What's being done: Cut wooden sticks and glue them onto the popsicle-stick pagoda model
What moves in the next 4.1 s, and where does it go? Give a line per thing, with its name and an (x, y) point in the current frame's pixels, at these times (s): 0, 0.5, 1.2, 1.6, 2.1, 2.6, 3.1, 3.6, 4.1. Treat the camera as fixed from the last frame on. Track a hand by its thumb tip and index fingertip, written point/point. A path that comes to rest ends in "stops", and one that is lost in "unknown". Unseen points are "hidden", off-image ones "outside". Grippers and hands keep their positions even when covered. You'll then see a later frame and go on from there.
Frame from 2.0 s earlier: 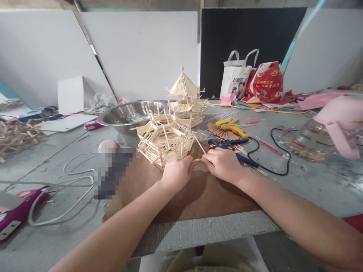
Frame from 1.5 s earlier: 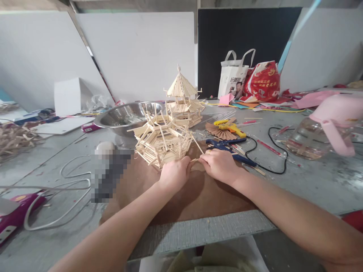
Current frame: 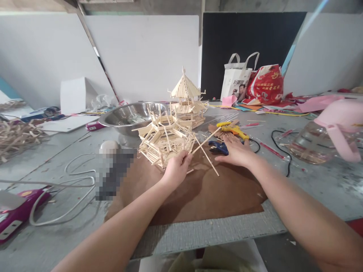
blue-handled cutters: (222, 148) (229, 149) (218, 145) (212, 150) (210, 154) stops
wooden stick: (207, 140) (207, 138) (207, 130) (214, 133) (218, 136) (218, 136) (216, 133) (215, 134) (211, 133)
right hand: (216, 156)/(224, 136) (228, 156)/(229, 137) (223, 152)/(216, 139) (217, 157)/(210, 144) (212, 160)/(207, 148) (211, 161)/(208, 149) (211, 161)/(208, 150) (210, 161)/(210, 154) (209, 161)/(210, 156)

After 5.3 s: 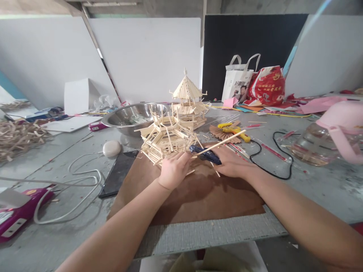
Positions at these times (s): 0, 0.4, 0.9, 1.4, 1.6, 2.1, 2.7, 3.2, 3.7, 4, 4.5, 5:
blue-handled cutters: (209, 156) (209, 156) (219, 145) (234, 150) stops
wooden stick: (220, 144) (221, 147) (213, 138) (211, 144) (204, 156) (202, 161) (205, 159) (210, 157) (208, 152) (207, 154) (206, 156) (205, 151)
short wooden stick piece: (191, 172) (191, 172) (191, 172) (191, 172) (192, 171) (195, 168) (199, 166) (192, 160) (193, 170) hidden hidden hidden
left hand: (191, 160)/(193, 160) (191, 158)/(187, 162) (190, 156)/(188, 161) (194, 160)/(190, 168) (197, 162)/(193, 169) (197, 164)/(193, 170) (197, 166)/(193, 171) (202, 162)/(201, 166) (202, 166)/(202, 166) (202, 166)/(202, 172) (190, 168)/(188, 170) (201, 160)/(197, 173)
right hand: (215, 164)/(205, 152) (216, 162)/(204, 150) (219, 154)/(220, 139) (215, 150)/(215, 149) (209, 157)/(207, 152) (207, 161)/(209, 162) (208, 157)/(212, 162) (208, 158)/(206, 153) (210, 155)/(207, 155) (209, 157)/(204, 155) (209, 158)/(204, 158) (210, 156)/(203, 153)

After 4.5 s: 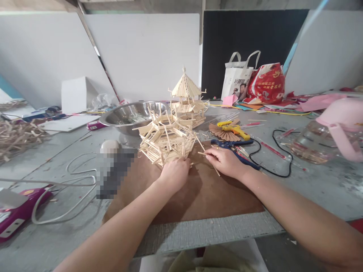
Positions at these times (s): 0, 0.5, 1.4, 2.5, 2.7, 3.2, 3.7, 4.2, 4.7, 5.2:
wooden stick: (205, 154) (204, 149) (202, 158) (203, 166) (202, 167) (203, 155) (204, 161) (204, 161) (204, 160) (195, 152)
short wooden stick piece: hidden hidden hidden hidden hidden (198, 175) (199, 179) (200, 180) (201, 180) (197, 165)
left hand: (189, 167)/(187, 169) (200, 159)/(196, 172) (201, 158)/(203, 162) (199, 169)/(194, 174) (200, 171)/(195, 176) (208, 167)/(209, 174) (210, 174)/(206, 182) (210, 174)/(206, 181) (211, 171)/(209, 179) (204, 164)/(202, 171)
right hand: (208, 157)/(203, 157) (209, 154)/(202, 152) (204, 162)/(202, 161) (206, 169)/(204, 173) (207, 170)/(204, 174) (206, 159)/(202, 155) (203, 169)/(201, 171) (201, 170)/(203, 170) (201, 170)/(206, 169) (216, 152)/(218, 137)

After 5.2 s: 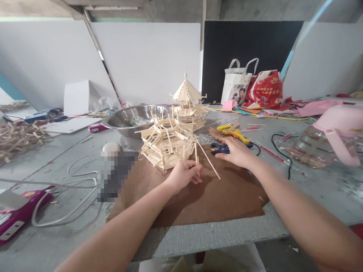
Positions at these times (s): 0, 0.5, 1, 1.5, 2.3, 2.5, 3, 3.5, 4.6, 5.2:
blue-handled cutters: (223, 149) (229, 152) (222, 148) (215, 156) (212, 162) (212, 161) (211, 162) (209, 161) (207, 161) (206, 158)
wooden stick: (196, 155) (195, 155) (198, 156) (201, 159) (203, 161) (203, 161) (203, 160) (201, 158) (198, 158) (197, 156)
short wooden stick piece: (199, 168) (199, 169) (199, 171) (200, 173) hidden hidden hidden (199, 177) (196, 177) (195, 177)
left hand: (204, 167)/(203, 174) (203, 165)/(200, 172) (204, 167)/(202, 175) (206, 172)/(204, 181) (208, 176)/(205, 181) (209, 176)/(205, 181) (208, 176)/(204, 183) (207, 175)/(204, 180) (205, 172)/(202, 178) (204, 171)/(200, 177)
right hand: (217, 155)/(218, 141) (234, 160)/(228, 144) (228, 153)/(219, 143) (222, 159)/(213, 150) (219, 163)/(211, 156) (218, 164)/(212, 156) (214, 166)/(213, 160) (212, 161)/(214, 162) (209, 159)/(218, 165) (209, 158)/(218, 163)

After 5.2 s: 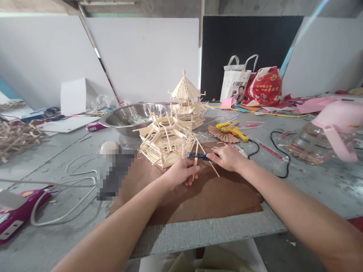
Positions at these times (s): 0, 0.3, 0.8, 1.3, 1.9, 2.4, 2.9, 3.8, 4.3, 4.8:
blue-handled cutters: (205, 156) (206, 157) (207, 155) (207, 155) (207, 155) (206, 154) (206, 154) (206, 154) (208, 155) (220, 139)
wooden stick: (196, 154) (196, 153) (197, 151) (202, 152) (203, 152) (202, 151) (203, 151) (202, 149) (206, 150) (203, 149)
left hand: (203, 169)/(199, 175) (198, 165)/(198, 173) (195, 161)/(193, 169) (193, 163)/(196, 158) (192, 161)/(197, 159) (190, 159)/(195, 159) (193, 159)/(197, 157) (196, 158)/(195, 166) (199, 158)/(199, 167) (197, 156)/(199, 163)
right hand: (207, 156)/(216, 161) (206, 164)/(213, 158) (208, 162)/(210, 156) (210, 162)/(205, 149) (211, 161)/(203, 147) (211, 160)/(205, 146) (212, 161)/(204, 148) (212, 163)/(203, 150) (213, 164)/(203, 148) (222, 147)/(221, 134)

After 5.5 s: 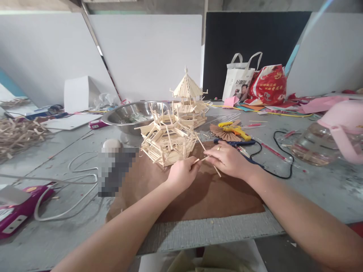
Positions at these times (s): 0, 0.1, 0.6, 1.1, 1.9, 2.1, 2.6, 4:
wooden stick: (202, 159) (202, 161) (201, 163) (201, 163) (215, 148) (221, 141) hidden hidden
long wooden stick: (206, 152) (206, 152) (206, 152) (206, 152) (206, 152) (206, 152) (206, 152) (218, 137)
left hand: (200, 163)/(196, 171) (200, 164)/(196, 171) (199, 165)/(195, 170) (199, 164)/(195, 172) (197, 165)/(197, 170) (196, 167)/(193, 172) (195, 167)/(192, 171) (208, 169)/(208, 172)
right hand: (209, 158)/(206, 155) (206, 162)/(205, 161) (206, 163)/(209, 166) (206, 161)/(209, 164) (216, 149)/(219, 151) (222, 143)/(227, 146) (231, 139)/(232, 141) (209, 153)/(210, 160)

